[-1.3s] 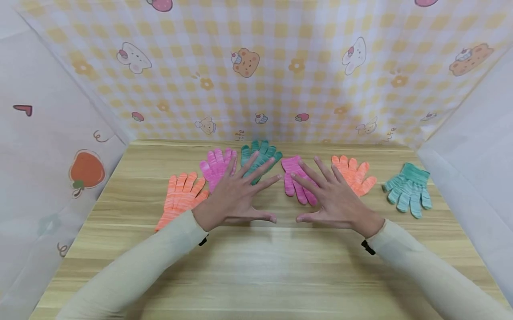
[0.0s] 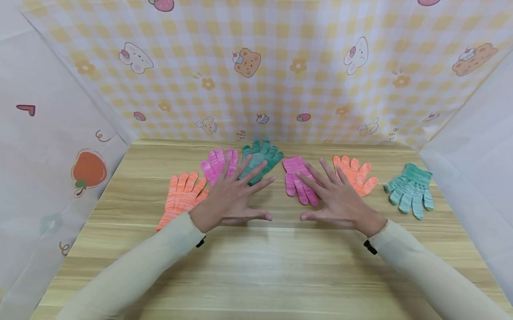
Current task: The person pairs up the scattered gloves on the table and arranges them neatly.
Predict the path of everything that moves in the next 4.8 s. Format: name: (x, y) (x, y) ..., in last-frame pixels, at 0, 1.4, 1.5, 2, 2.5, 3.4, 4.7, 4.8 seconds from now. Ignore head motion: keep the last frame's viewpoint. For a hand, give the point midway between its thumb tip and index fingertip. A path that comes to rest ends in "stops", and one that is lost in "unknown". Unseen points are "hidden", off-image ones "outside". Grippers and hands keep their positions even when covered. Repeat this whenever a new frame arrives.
left hand: (270, 197) (247, 195) (245, 195) (237, 192) (235, 180) (272, 184) (323, 194) (325, 195)
right hand: (296, 195) (318, 194) (320, 194) (326, 191) (328, 184) (366, 163) (373, 167) (374, 167)

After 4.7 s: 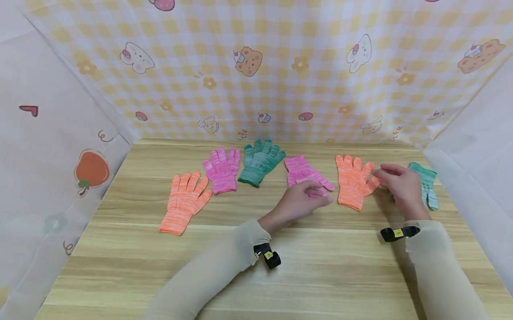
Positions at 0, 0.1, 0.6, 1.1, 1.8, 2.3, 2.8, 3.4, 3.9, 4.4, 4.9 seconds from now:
orange knit glove: (353, 183) (353, 183) (353, 183) (353, 183) (352, 184) (352, 188) (352, 196) (352, 205) (350, 214) (346, 222) (341, 232)
left hand: (325, 193) (327, 195) (337, 197) (339, 198) (345, 200) (337, 211) (334, 216) (329, 219) (324, 227) (319, 236) (314, 248)
right hand: (376, 167) (377, 166) (374, 165) (373, 165) (369, 167) (367, 173) (366, 179) (369, 187) (370, 196) (368, 208) (364, 216)

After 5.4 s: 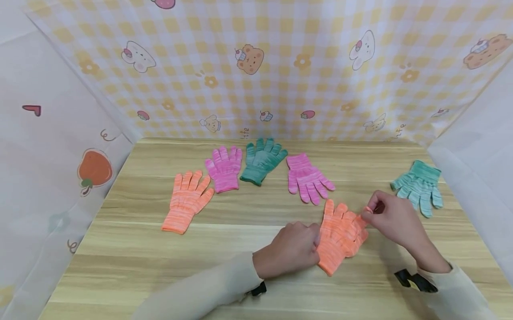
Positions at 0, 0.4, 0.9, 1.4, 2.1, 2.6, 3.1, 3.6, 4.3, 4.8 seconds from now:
orange knit glove: (338, 236) (331, 237) (311, 229) (299, 220) (290, 206) (288, 205) (285, 208) (283, 213) (281, 220) (280, 225)
left hand: (310, 251) (304, 253) (285, 248) (275, 244) (266, 231) (266, 230) (268, 233) (268, 238) (265, 245) (263, 252)
right hand: (366, 215) (360, 210) (339, 199) (324, 186) (312, 171) (306, 169) (302, 171) (297, 176) (291, 187) (287, 194)

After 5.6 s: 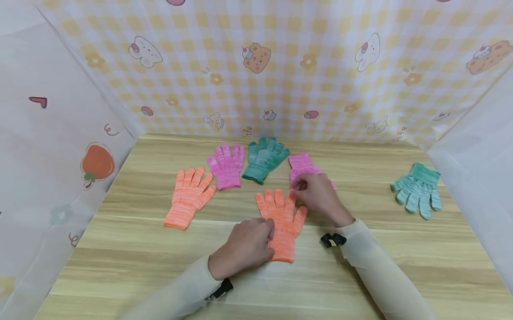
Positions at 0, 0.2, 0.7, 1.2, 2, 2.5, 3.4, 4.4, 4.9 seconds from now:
orange knit glove: (281, 224) (282, 224) (281, 226) (280, 228) (275, 233) stops
left hand: (266, 247) (269, 241) (270, 234) (268, 237) (258, 211) (206, 185) (171, 199) (168, 217) (168, 218)
right hand: (289, 192) (290, 189) (290, 194) (290, 196) (294, 184) (271, 188) (228, 177) (208, 177) (209, 179)

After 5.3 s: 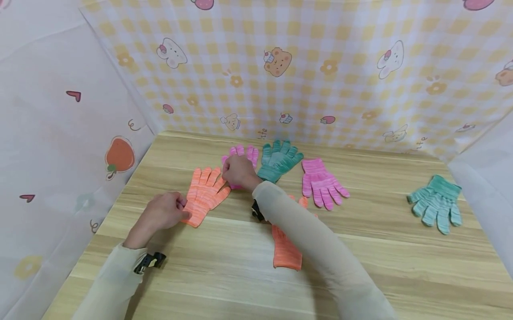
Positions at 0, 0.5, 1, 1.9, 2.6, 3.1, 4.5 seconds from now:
orange knit glove: (203, 196) (202, 196) (203, 194) (216, 192) (231, 190) (244, 193) (282, 213)
left hand: (183, 213) (182, 211) (182, 210) (196, 207) (213, 207) (227, 212) (269, 243)
right hand: (225, 176) (221, 172) (220, 168) (235, 165) (249, 162) (260, 162) (297, 179)

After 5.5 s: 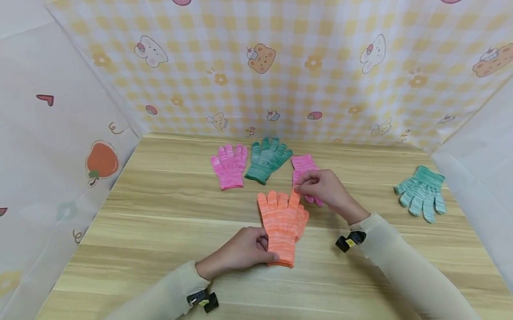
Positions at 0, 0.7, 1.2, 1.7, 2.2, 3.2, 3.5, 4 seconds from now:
left hand: (273, 257) (273, 260) (272, 260) (269, 258) (267, 258) (259, 219) (262, 213) (262, 215)
right hand: (294, 189) (294, 191) (295, 192) (293, 195) (290, 198) (299, 198) (301, 210) (303, 215)

